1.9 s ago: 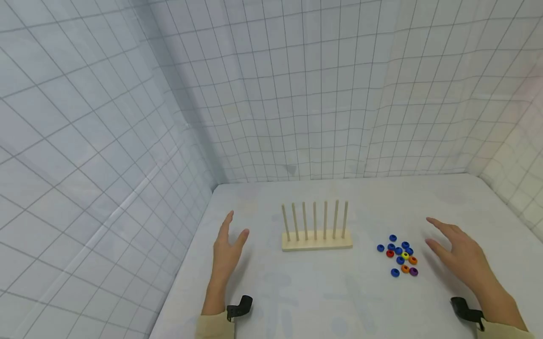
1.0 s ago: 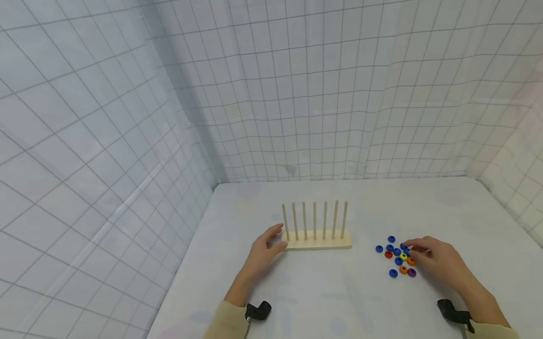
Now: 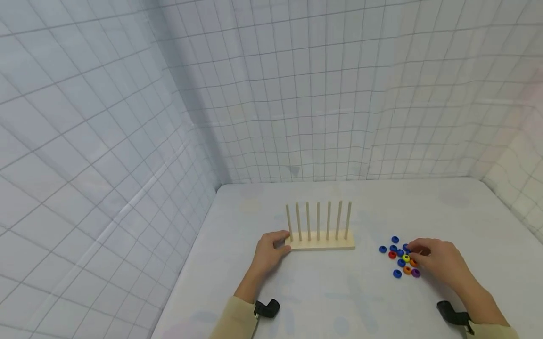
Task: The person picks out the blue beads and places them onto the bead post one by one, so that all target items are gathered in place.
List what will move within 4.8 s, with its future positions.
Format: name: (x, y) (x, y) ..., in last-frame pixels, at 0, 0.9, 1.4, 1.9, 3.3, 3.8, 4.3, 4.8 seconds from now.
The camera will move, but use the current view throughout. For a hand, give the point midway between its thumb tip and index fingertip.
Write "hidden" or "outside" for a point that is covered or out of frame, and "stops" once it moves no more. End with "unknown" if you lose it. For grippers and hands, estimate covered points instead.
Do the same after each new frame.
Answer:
blue bead: (411, 251) (414, 254) (415, 248) (411, 243) (387, 226) (376, 220) (367, 213) (361, 206)
right hand: (398, 253) (402, 257) (401, 250) (398, 243) (374, 227) (362, 221) (353, 213) (348, 208)

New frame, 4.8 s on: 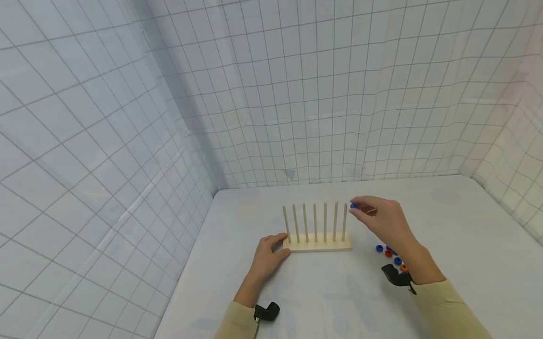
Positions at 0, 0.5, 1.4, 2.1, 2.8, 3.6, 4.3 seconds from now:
blue bead: (355, 205) (350, 201) (347, 201) (346, 204) (345, 207) (346, 209) (345, 213)

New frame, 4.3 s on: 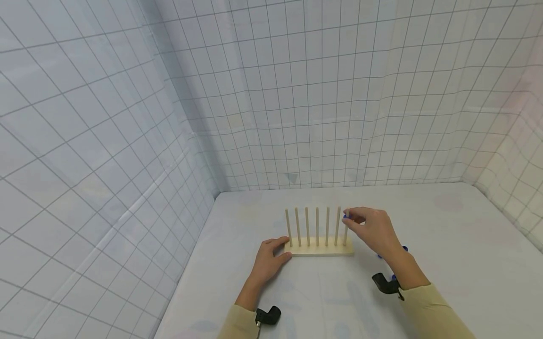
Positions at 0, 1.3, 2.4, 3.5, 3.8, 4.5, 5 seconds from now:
blue bead: (347, 217) (347, 224) (347, 229) (346, 235) (346, 237) (345, 240) (345, 242)
right hand: (335, 217) (335, 224) (334, 231) (334, 237) (333, 239) (334, 244) (333, 245)

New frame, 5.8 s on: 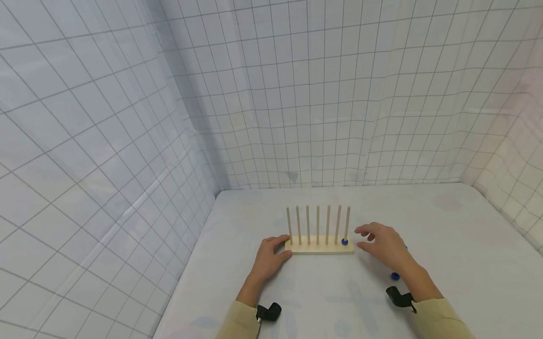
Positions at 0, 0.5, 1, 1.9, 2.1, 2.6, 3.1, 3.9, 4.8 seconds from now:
right hand: (348, 238) (369, 238) (385, 238) (397, 244) (396, 246) (394, 249) (394, 250) (394, 246) (391, 240)

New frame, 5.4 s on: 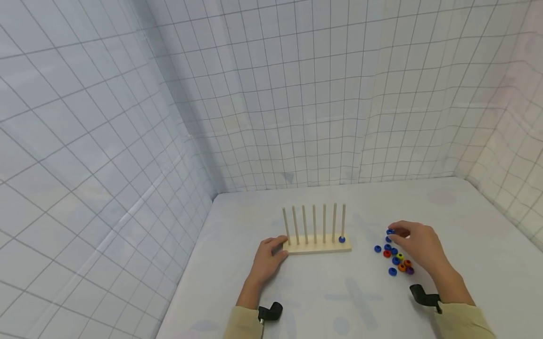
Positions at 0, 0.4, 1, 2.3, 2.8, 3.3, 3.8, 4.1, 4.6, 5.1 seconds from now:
blue bead: (390, 232) (385, 229) (379, 225) (365, 211) (359, 207) (352, 204) (348, 202) stops
right hand: (380, 234) (375, 231) (369, 226) (355, 212) (348, 208) (342, 205) (338, 202) stops

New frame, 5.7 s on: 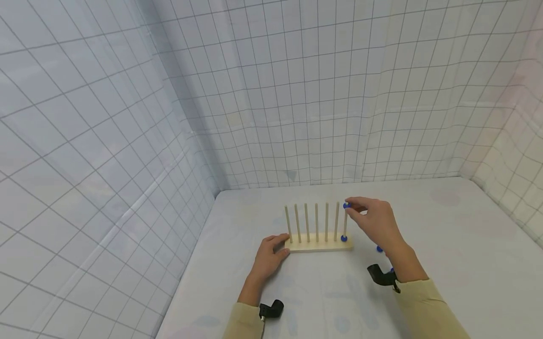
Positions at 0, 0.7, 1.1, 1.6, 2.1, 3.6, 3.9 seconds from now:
blue bead: (347, 205) (347, 209) (346, 211) (346, 214) (346, 216) (345, 223) (345, 225)
right hand: (337, 206) (337, 209) (337, 211) (337, 214) (337, 216) (336, 223) (336, 225)

